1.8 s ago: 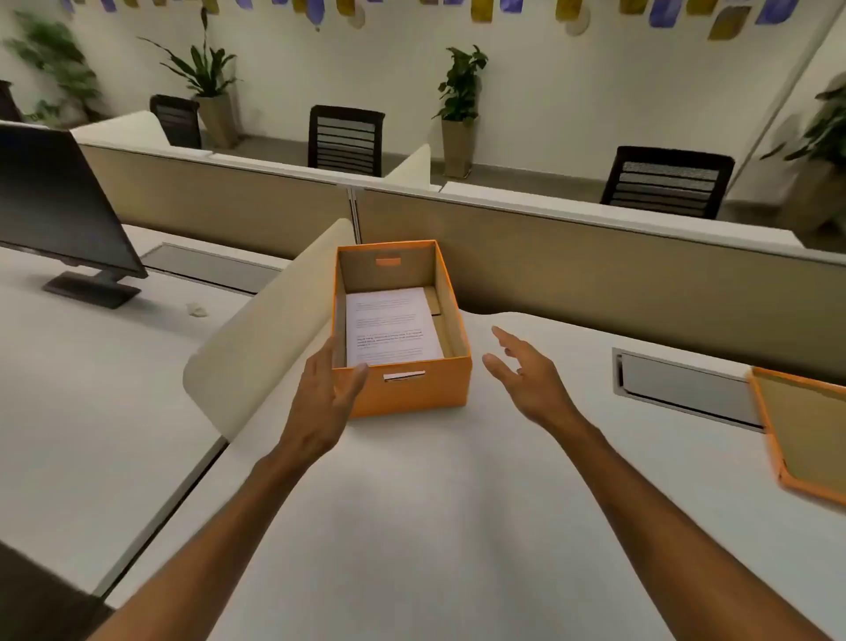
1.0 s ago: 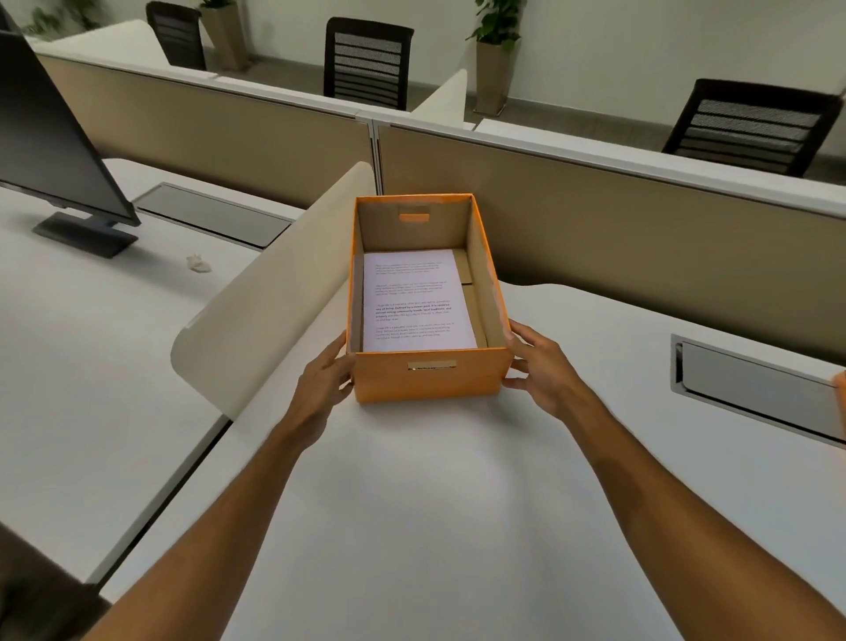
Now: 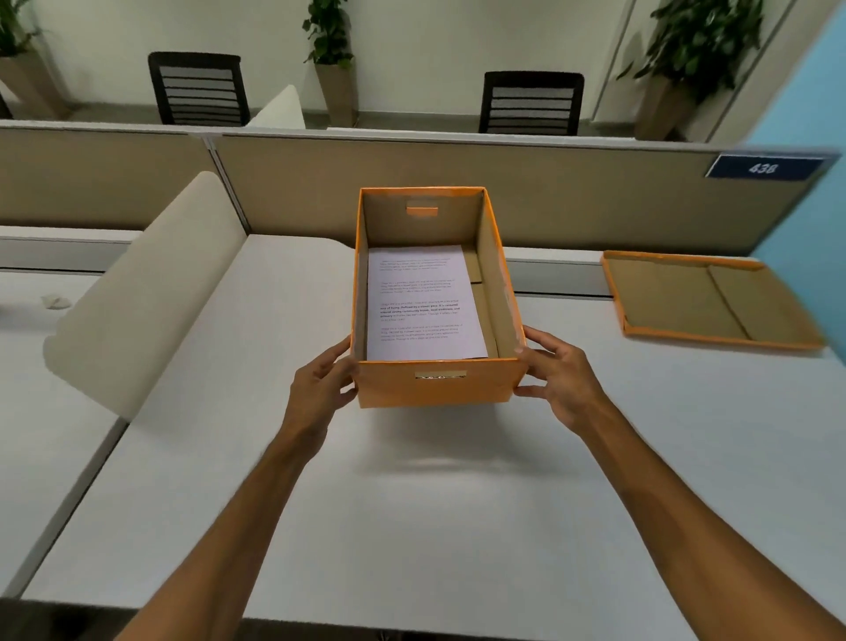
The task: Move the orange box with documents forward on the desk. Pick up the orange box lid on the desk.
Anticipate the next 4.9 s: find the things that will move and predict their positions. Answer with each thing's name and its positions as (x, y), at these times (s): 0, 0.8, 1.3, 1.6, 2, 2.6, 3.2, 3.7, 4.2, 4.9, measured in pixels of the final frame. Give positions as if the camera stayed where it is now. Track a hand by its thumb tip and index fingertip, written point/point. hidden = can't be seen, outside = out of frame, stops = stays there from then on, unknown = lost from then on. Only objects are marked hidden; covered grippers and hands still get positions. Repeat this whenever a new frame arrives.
orange cardboard box with documents: (432, 301) (517, 392) (517, 406) (426, 421) stops
orange box lid: (707, 301) (707, 301) (707, 301) (707, 301) (707, 301) (707, 301) (707, 301) (684, 304) (693, 297) (745, 292)
left hand: (354, 354)/(358, 335) (501, 536)/(490, 503) (514, 555)/(497, 523) (533, 557)/(497, 514) (715, 538)/(698, 477) outside/(809, 370) (704, 332)/(663, 313) (652, 324)/(624, 321) (681, 310)/(638, 294) (757, 316)/(689, 284)
right hand: (517, 344)/(519, 326) (733, 549)/(718, 511) (725, 568)/(715, 534) (744, 562)/(728, 531) (837, 551)/(824, 516) outside (830, 349)/outside (805, 336)/(815, 331) (826, 335)/(837, 325) outside

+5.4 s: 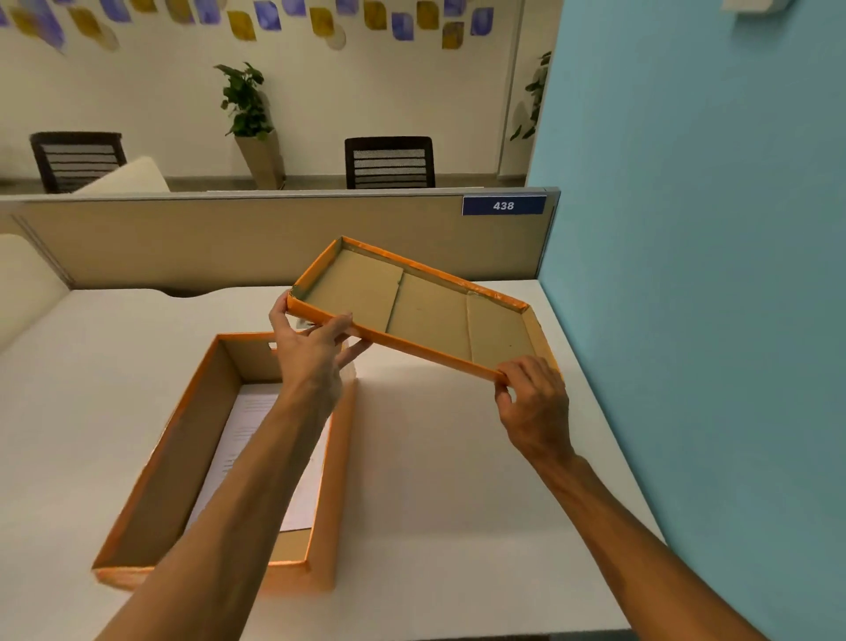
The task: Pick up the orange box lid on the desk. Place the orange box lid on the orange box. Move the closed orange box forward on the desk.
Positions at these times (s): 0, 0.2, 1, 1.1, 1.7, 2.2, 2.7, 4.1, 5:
orange box lid: (423, 312) (381, 315) (321, 274) (306, 288) (243, 385) (239, 426) (244, 434) (267, 440) (279, 454)
left hand: (352, 321)/(298, 292) (309, 297)/(243, 277) (214, 390)/(218, 353) (191, 404)/(199, 366) (114, 457)/(115, 428) (124, 495)/(129, 474) (129, 504)/(141, 484) (188, 369)/(181, 356) (208, 335)/(213, 345)
right hand: (499, 385)/(504, 374) (460, 390)/(476, 375) (384, 361)/(420, 330) (373, 373)/(402, 343) (315, 434)/(344, 423) (305, 473)/(319, 466) (308, 484)/(327, 474) (321, 358)/(343, 344) (336, 330)/(341, 332)

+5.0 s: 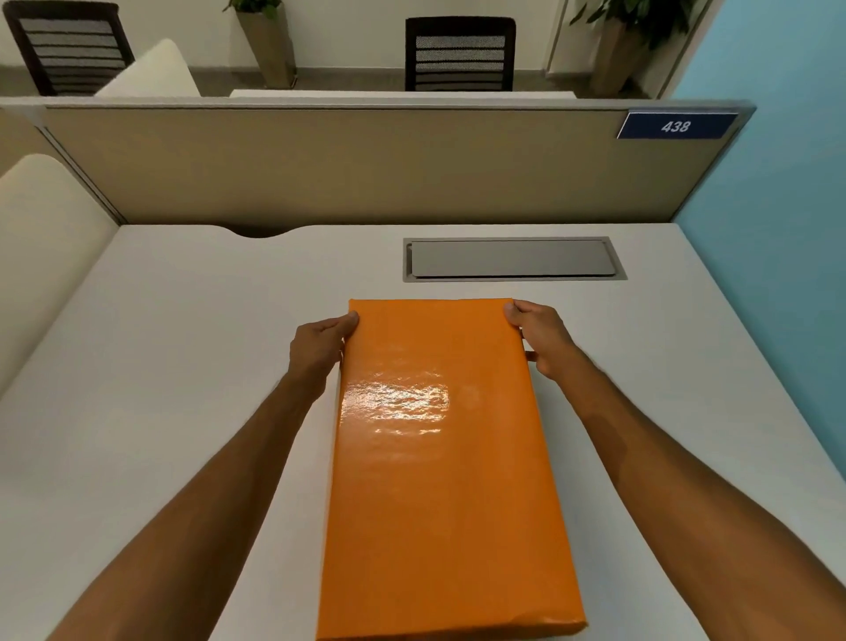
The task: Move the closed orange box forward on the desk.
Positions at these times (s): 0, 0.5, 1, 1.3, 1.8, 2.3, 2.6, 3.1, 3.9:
orange cardboard box with documents: outside outside outside outside outside (375, 606) (272, 561) (91, 452) (70, 352)
orange box lid: (442, 449) (445, 451) (442, 458) (442, 462) (444, 465) (359, 422) (259, 388) (116, 311) (90, 249)
left hand: (354, 310)/(349, 318) (354, 317)/(340, 315) (344, 399)/(336, 396) (343, 454)/(327, 432) (358, 480)/(343, 445) (262, 445)/(254, 416) (155, 412)/(156, 386) (11, 320)/(24, 301) (15, 258)/(20, 248)
right hand: (507, 304)/(503, 302) (509, 311)/(518, 311) (530, 397)/(537, 389) (540, 446)/(546, 428) (534, 477)/(542, 438) (451, 425)/(463, 389) (348, 384)/(366, 355) (193, 314)/(224, 297) (147, 249)/(171, 238)

